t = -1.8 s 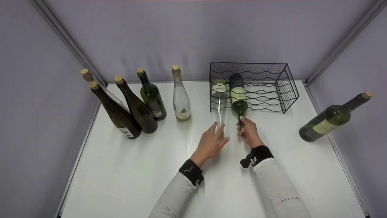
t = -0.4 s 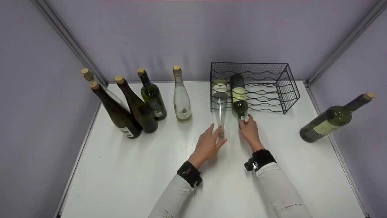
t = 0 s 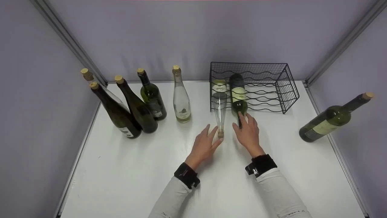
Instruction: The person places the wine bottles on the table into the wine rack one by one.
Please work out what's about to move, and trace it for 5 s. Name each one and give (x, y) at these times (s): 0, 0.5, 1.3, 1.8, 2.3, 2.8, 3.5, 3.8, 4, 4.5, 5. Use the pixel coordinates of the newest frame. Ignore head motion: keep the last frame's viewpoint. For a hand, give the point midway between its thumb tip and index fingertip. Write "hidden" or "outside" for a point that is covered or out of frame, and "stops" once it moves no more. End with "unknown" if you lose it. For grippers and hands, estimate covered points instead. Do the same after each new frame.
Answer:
tall tapered green wine bottle with white label: (118, 115) (118, 115) (118, 115) (118, 115) (118, 115) (118, 115) (118, 115) (118, 114) (118, 114) (118, 115) (122, 122)
left hand: (219, 133) (204, 134) (171, 133) (155, 136) (136, 136) (119, 130) (119, 124) (120, 121) (121, 119) (122, 121) (126, 127)
right hand: (236, 118) (227, 123) (216, 128) (211, 128) (204, 131) (196, 136) (189, 138) (188, 137) (187, 136) (187, 137) (190, 134)

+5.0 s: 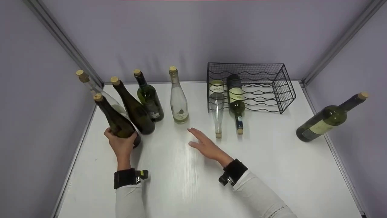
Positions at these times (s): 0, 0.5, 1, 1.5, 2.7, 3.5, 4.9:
tall tapered green wine bottle with white label: (119, 124) (134, 127) (150, 130) (167, 134) (175, 142) (189, 145) (232, 133)
left hand: (123, 129) (133, 133) (146, 133) (159, 135) (169, 138) (182, 141) (204, 141)
right hand: (188, 135) (190, 134) (193, 129) (196, 128) (194, 147) (209, 151) (254, 146)

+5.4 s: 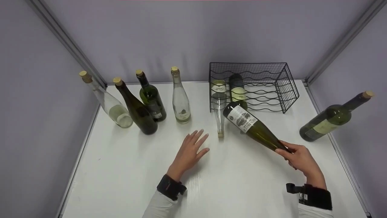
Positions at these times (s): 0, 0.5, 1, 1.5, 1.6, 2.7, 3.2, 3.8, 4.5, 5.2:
tall tapered green wine bottle with white label: (255, 128) (273, 129) (275, 129) (273, 124) (272, 122) (261, 109) (258, 107) (257, 103) stops
right hand: (277, 146) (294, 149) (294, 148) (288, 142) (286, 140) (268, 127) (264, 123) (261, 120) (257, 119) (257, 121)

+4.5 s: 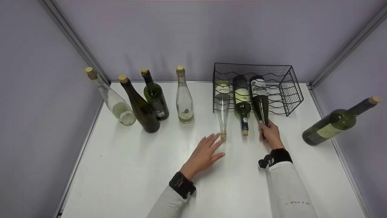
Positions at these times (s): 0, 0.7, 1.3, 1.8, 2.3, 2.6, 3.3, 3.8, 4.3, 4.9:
right hand: (260, 121) (260, 123) (267, 119) (266, 118) (256, 117) (247, 120) (227, 125) (215, 130) (203, 136) (198, 139)

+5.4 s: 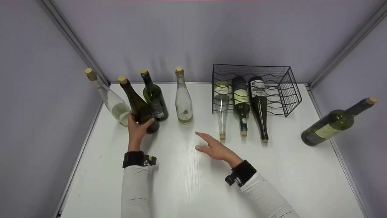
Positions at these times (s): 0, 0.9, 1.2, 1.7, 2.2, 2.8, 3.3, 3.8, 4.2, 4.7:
tall tapered plain dark green wine bottle: (141, 110) (141, 112) (145, 115) (152, 121) (169, 128) (178, 136) (180, 139) (182, 140) (184, 140) (192, 139)
left hand: (143, 113) (144, 114) (146, 117) (153, 119) (164, 125) (174, 132) (176, 136) (179, 138) (180, 137) (188, 135)
right hand: (195, 140) (195, 139) (195, 138) (194, 136) (198, 132) (198, 134) (199, 146) (204, 146) (207, 146) (218, 144)

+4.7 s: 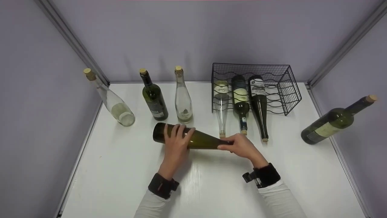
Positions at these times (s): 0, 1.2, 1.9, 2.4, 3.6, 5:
tall tapered plain dark green wine bottle: (192, 139) (223, 130) (247, 126) (258, 127) (289, 131) (289, 121)
left hand: (188, 135) (194, 132) (200, 139) (203, 139) (204, 139) unknown
right hand: (218, 144) (248, 142) (272, 142) (285, 146) (315, 157) (302, 142)

